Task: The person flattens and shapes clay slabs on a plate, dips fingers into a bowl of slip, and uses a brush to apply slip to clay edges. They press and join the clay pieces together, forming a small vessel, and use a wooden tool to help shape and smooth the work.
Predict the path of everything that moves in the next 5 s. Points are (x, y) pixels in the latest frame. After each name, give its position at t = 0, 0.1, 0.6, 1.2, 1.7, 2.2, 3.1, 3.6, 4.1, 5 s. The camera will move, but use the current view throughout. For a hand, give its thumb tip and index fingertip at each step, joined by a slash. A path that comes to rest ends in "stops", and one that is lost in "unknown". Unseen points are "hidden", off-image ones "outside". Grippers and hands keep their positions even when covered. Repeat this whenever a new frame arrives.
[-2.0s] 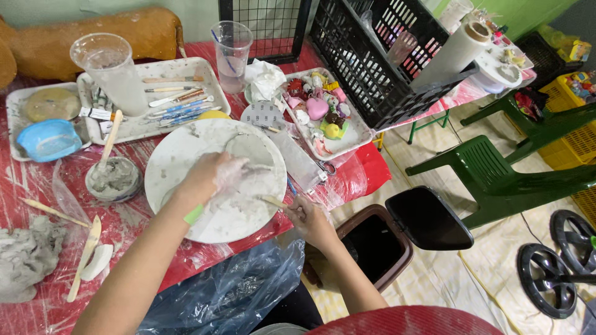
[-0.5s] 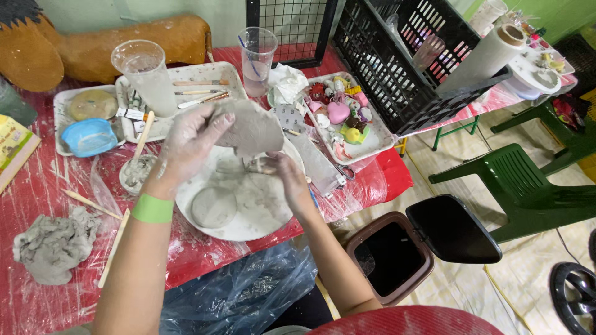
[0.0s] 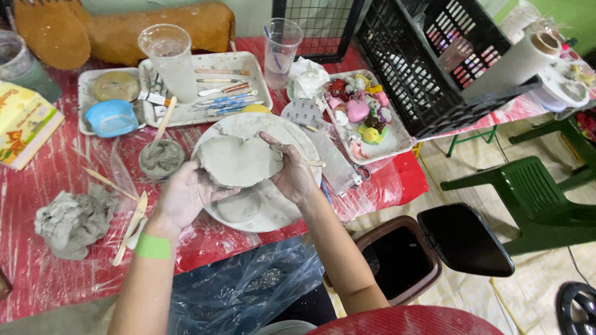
flat grey clay slab: (239, 160) (230, 162) (217, 162) (221, 176) (224, 182) (222, 182) (224, 178) (228, 184) (226, 161) (291, 155)
left hand: (202, 156)/(219, 140) (184, 158)/(215, 149) (198, 174)/(188, 155) (191, 186)/(195, 170) (200, 197)/(196, 182) (223, 195)/(209, 181) (228, 207)/(213, 195) (226, 211)/(216, 195) (205, 175)/(205, 171) (263, 168)/(256, 151)
right hand: (281, 143)/(262, 135) (273, 144)/(255, 134) (252, 150)/(241, 137) (262, 162)/(253, 155) (263, 165)/(255, 157) (241, 182)/(249, 158) (237, 179)/(249, 157) (250, 184)/(251, 161) (251, 166)/(262, 138) (312, 160)/(320, 144)

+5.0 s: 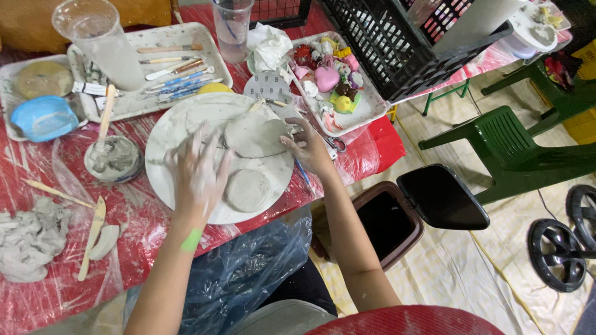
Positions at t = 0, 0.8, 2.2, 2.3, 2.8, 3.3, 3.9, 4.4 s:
flat grey clay slab: (258, 137) (259, 155) stops
frosted plastic cup: (307, 139) (307, 139) (307, 139) (307, 139) (307, 139) (317, 134) (330, 128) (293, 83)
left hand: (228, 155)/(217, 137) (94, 258)/(86, 249) (136, 172)/(126, 154) (81, 188)/(66, 173) outside (155, 192)/(151, 180) (183, 176)/(180, 163) (190, 172)/(186, 159)
right hand: (282, 139)/(289, 120) (291, 145)/(285, 125) (280, 120)/(278, 102) (226, 119)/(215, 98) (22, 252)/outside (273, 144)/(270, 121) (343, 131)/(367, 104) (285, 93)/(292, 37)

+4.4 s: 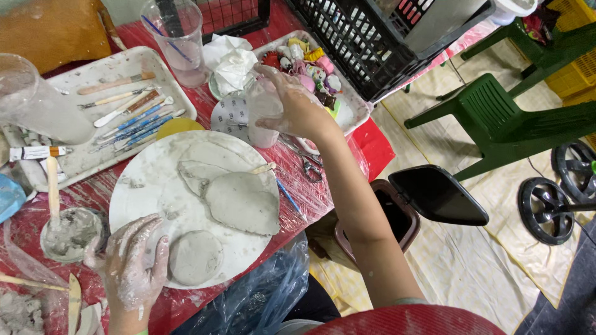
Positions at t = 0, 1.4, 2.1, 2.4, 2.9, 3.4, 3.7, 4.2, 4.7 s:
small round clay disc: (195, 258) (196, 259) (245, 218) (239, 218) stops
frosted plastic cup: (264, 112) (285, 135) stops
blue-handled sculpting tool: (288, 195) (291, 199) (283, 197) (243, 188) (252, 207) (272, 219) (265, 221) (277, 211) (259, 193)
left hand: (165, 238)/(158, 225) (220, 281)/(173, 237) (243, 266)/(217, 238) (244, 263)/(217, 237) (240, 262)/(213, 238) stops
right hand: (256, 128)/(254, 65) (296, 207)/(298, 187) (254, 192)/(260, 197) (219, 196)/(227, 193) (227, 208)/(231, 202) (246, 219)/(251, 215) (243, 222)/(248, 220) (250, 216)/(252, 212) (235, 193)/(241, 195)

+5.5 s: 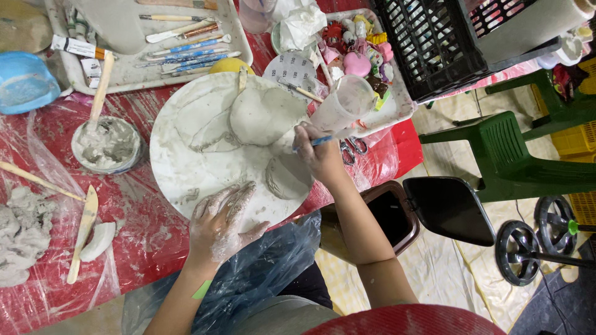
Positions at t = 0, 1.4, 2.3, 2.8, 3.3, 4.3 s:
small round clay disc: (288, 176) (286, 181) (266, 196) stops
blue-handled sculpting tool: (319, 141) (337, 156) (325, 186) (305, 167) (282, 199) (352, 190)
left hand: (267, 218)/(251, 186) (254, 222)/(243, 185) (263, 211)/(242, 165) (234, 207)/(212, 167) (226, 205)/(214, 165) (237, 207)/(229, 177)
right hand: (294, 130)/(295, 141) (312, 144)/(308, 153) (302, 169)/(301, 180) (277, 157)/(279, 167) (248, 204)/(250, 197) (335, 177)/(326, 187)

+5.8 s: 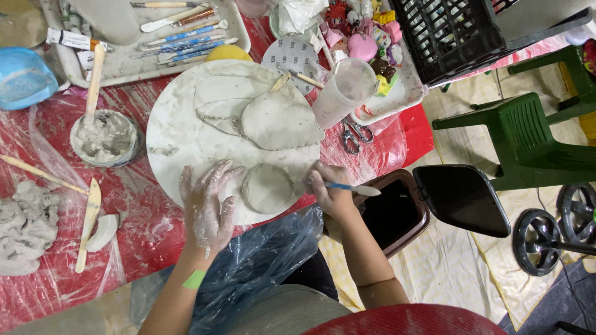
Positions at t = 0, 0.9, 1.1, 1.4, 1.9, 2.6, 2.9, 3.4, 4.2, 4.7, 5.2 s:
small round clay disc: (267, 188) (285, 172) (280, 178) stops
blue-handled sculpting tool: (340, 186) (346, 216) (338, 223) (338, 221) (348, 230) (358, 208) (345, 217) (327, 241) (338, 236) (363, 206) (380, 191)
left hand: (233, 194)/(227, 167) (262, 207)/(248, 168) (256, 209)/(244, 168) (255, 206)/(247, 171) (267, 212)/(255, 175) (270, 210)/(257, 174) (271, 211)/(256, 176) (271, 211)/(256, 177) (266, 211)/(252, 178) (265, 212)/(250, 179) (265, 214)/(238, 177)
right hand: (316, 171)/(313, 181) (311, 201)/(310, 202) (304, 208)/(302, 210) (310, 207)/(310, 208) (331, 197)/(324, 202) (337, 183)/(325, 188) (337, 189)/(324, 198) (325, 212)/(312, 215) (314, 208)/(311, 221) (341, 185)/(324, 189) (362, 166)/(348, 172)

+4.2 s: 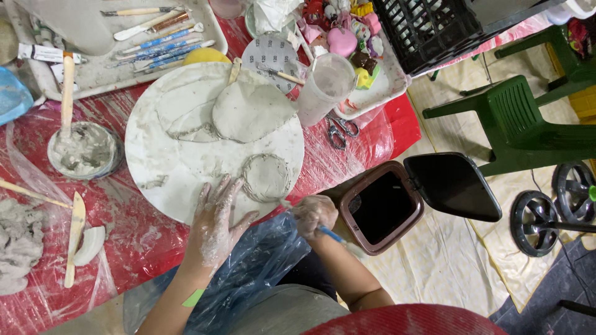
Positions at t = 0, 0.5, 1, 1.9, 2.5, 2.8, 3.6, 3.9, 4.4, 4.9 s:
blue-handled sculpting tool: (328, 233) (349, 200) (365, 184) (311, 137) stops
dark blue paintbrush: hidden hidden hidden outside outside outside (293, 169) (303, 185) (332, 20) outside
left hand: (254, 212)/(235, 181) (252, 213)/(233, 182) (252, 216)/(221, 181) (127, 188)/(106, 167) (155, 196)/(135, 174) (194, 206)/(181, 182) (203, 197)/(192, 173) stops
right hand: (303, 206)/(301, 220) (328, 181)/(312, 186) (348, 160)/(335, 167) (324, 69)/(333, 53) outside outside (329, 163)/(324, 163) (331, 196)/(329, 192) (355, 16)/(349, 18) outside

